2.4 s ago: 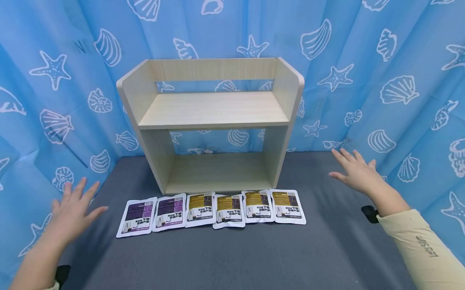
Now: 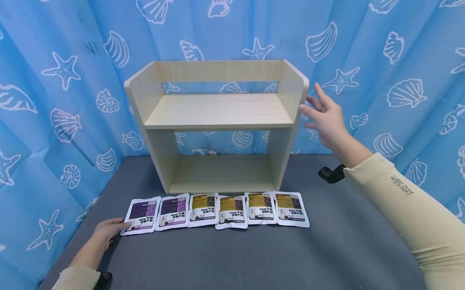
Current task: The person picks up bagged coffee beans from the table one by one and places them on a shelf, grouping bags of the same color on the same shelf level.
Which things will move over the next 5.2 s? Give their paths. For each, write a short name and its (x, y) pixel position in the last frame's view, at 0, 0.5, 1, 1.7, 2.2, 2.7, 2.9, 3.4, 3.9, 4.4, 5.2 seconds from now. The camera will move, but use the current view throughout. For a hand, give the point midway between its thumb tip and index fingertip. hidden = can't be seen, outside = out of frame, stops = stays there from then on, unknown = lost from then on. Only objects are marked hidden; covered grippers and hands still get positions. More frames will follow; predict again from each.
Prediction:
purple-label coffee bag: (141, 216) (141, 216) (141, 215) (140, 214) (137, 214) (133, 210) (133, 209) (139, 204) (144, 200) (146, 196) (151, 190)
left hand: (130, 221) (131, 224) (129, 222) (127, 219) (124, 218) (119, 214) (120, 211) (126, 209) (129, 204) (131, 199) (134, 191)
right hand: (312, 93) (305, 91) (304, 93) (305, 94) (304, 95) stops

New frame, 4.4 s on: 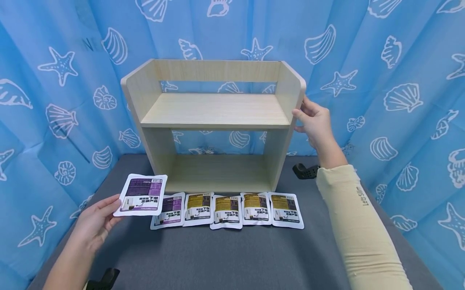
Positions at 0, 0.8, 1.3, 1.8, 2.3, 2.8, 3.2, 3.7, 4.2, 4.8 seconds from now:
purple-label coffee bag: (141, 195) (146, 188) (145, 184) (147, 178) (150, 172) (153, 164) (155, 155) (157, 146) (162, 136) (169, 125)
left hand: (127, 198) (129, 190) (129, 186) (129, 178) (132, 172) (135, 164) (137, 156) (139, 145) (146, 135) (153, 124)

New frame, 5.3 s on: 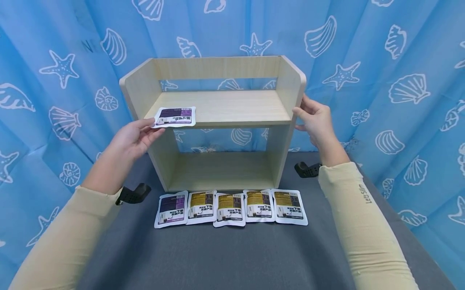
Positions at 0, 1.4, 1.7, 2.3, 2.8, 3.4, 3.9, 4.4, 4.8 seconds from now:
purple-label coffee bag: (174, 117) (181, 106) stops
left hand: (158, 117) (167, 109) (161, 108) (151, 110) (139, 122) (134, 151) (127, 160) (128, 169) unknown

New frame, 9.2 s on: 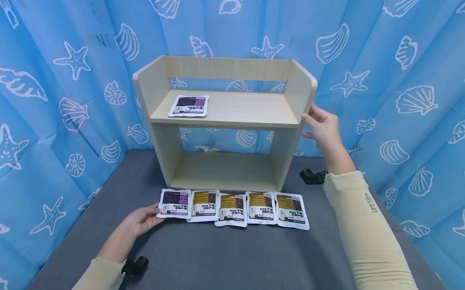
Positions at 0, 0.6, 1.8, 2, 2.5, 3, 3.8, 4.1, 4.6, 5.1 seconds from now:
purple-label coffee bag: (174, 203) (173, 203) (170, 194) (170, 193) (173, 190) (177, 186) (183, 178) (185, 175) (188, 170) (195, 163)
left hand: (164, 206) (162, 205) (156, 196) (156, 195) (158, 192) (162, 188) (167, 179) (169, 176) (171, 172) (176, 163)

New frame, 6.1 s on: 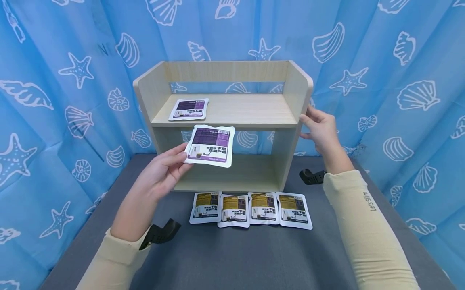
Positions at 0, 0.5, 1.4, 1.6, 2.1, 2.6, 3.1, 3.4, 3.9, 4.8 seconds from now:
purple-label coffee bag: (210, 146) (219, 135) (235, 118) (236, 115) (239, 109) stops
left hand: (191, 147) (202, 135) (221, 119) (221, 114) (225, 111) (229, 109) (225, 107) (223, 102) (214, 106) (197, 136)

